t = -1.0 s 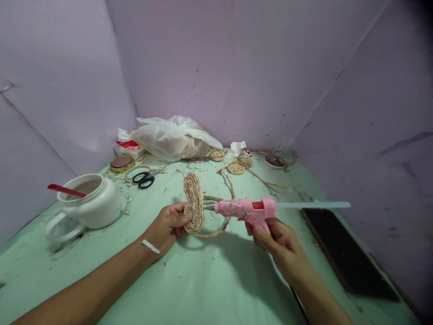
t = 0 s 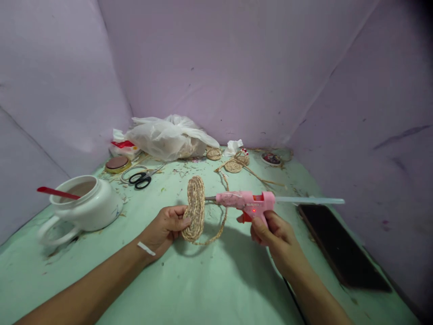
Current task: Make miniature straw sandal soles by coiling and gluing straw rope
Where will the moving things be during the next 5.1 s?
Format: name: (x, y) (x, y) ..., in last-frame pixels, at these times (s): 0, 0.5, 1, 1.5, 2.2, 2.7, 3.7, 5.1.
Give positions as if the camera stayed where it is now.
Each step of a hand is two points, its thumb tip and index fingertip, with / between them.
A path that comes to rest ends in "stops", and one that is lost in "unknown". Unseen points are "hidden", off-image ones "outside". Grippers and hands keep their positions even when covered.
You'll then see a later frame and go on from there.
pink hot glue gun: (250, 202) (259, 175) (255, 187) stops
coiled straw rope sandal sole: (187, 211) (182, 215) (179, 215) (180, 220) (177, 222) (177, 222) (178, 220) (179, 223)
right hand: (252, 216)/(246, 225) (259, 179)/(259, 188) (198, 244)/(198, 240) (185, 257)/(191, 259) (189, 244)/(195, 248) (190, 240)/(194, 246) (194, 227)/(191, 232) (185, 242)/(192, 237)

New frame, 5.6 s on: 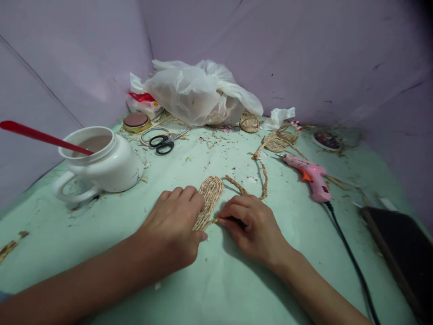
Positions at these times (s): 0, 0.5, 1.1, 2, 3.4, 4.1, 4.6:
coiled straw rope sandal sole: (208, 200) (210, 201) (208, 207) (209, 203) (211, 203) (200, 212) (205, 213)
left hand: (201, 231)/(200, 218) (202, 231)/(201, 218) (201, 209)/(202, 208) (212, 229)/(201, 211) (208, 229)/(203, 211) (187, 225)/(203, 201) (195, 226)/(198, 223)

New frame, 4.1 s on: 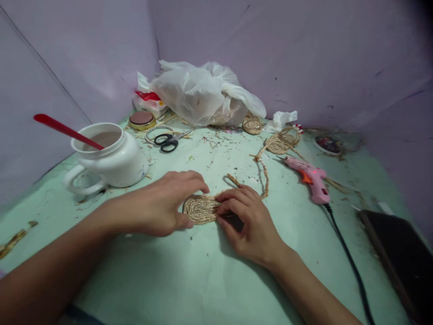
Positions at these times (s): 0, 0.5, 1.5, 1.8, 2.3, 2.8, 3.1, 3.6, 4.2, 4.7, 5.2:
coiled straw rope sandal sole: (204, 209) (208, 210) (222, 204) (216, 207) (213, 203) (215, 202) (217, 200) (214, 204) (208, 205) (204, 205) (225, 204)
left hand: (191, 221)/(206, 198) (198, 222)/(201, 219) (209, 216)/(217, 202) (210, 216)/(218, 203) (210, 213)/(216, 204) (207, 211)/(214, 204) (208, 212)/(211, 208) (209, 214)/(213, 208) (191, 187)/(191, 191) (197, 192)/(186, 198) (217, 217)/(216, 200)
right hand: (223, 218)/(219, 217) (222, 218)/(217, 218) (245, 211)/(244, 214) (228, 216)/(229, 213) (225, 213)/(215, 215) (227, 215)/(212, 215) (228, 216)/(211, 212) (223, 213)/(214, 215) (231, 213)/(221, 211) (221, 215)/(211, 213) (286, 181)/(282, 174)

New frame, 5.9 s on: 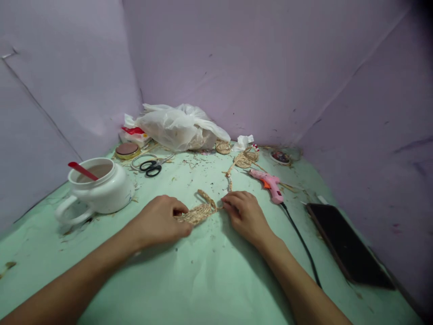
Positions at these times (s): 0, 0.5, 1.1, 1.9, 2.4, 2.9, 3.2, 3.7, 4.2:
coiled straw rope sandal sole: (177, 198) (150, 182) (177, 211) (166, 206) (207, 220) (196, 225) (194, 227) (198, 223) (201, 218)
right hand: (227, 204)/(220, 203) (236, 194)/(232, 198) (319, 66)/(306, 45) (234, 191)/(233, 185) (303, 114)/(289, 113) (253, 225)/(237, 221) (235, 230)/(227, 230) (232, 229)/(232, 226) (223, 236)/(225, 237)

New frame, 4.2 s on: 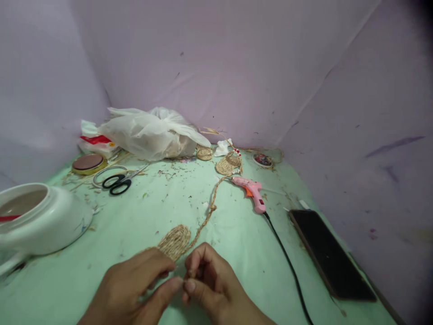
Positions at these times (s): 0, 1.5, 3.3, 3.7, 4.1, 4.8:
pink hot glue gun: (252, 189) (252, 189) (278, 180) (224, 225) (229, 226) (228, 228)
coiled straw rope sandal sole: (171, 246) (171, 246) (164, 241) (168, 235) stops
left hand: (176, 281)/(172, 296) (161, 264)/(148, 281) (148, 262)/(157, 239) (156, 253)/(165, 228) (154, 254)/(163, 226) (156, 254)/(166, 233)
right hand: (184, 288)/(194, 278) (199, 251)/(200, 239) (263, 200)/(268, 196) (227, 248)/(220, 228) (228, 246)/(223, 230) (228, 248)/(223, 237)

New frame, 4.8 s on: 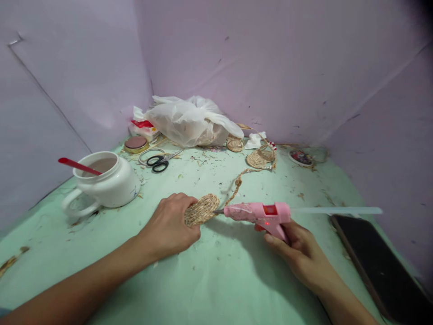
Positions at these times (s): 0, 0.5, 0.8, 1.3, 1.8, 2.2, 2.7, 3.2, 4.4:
pink hot glue gun: (262, 215) (260, 217) (265, 214) (268, 212) (271, 208) (272, 207) (272, 206) (277, 203) (292, 210)
coiled straw rope sandal sole: (200, 210) (201, 210) (201, 210) (200, 210) (200, 210) (202, 212) (202, 213) (205, 216) (211, 214)
left hand: (193, 224)/(200, 209) (193, 224)/(200, 209) (191, 223)/(199, 205) (192, 222)/(199, 203) (190, 222)/(198, 202) (190, 223)/(199, 203) (188, 225)/(200, 206) (186, 222)/(205, 204) (192, 215)/(210, 203)
right hand: (263, 232)/(256, 223) (261, 235)/(254, 227) (265, 231)/(260, 227) (267, 230)/(264, 228) (271, 227)/(268, 227) (270, 226)/(266, 223) (271, 225)/(267, 224) (271, 221)/(266, 220) (291, 221)/(275, 229)

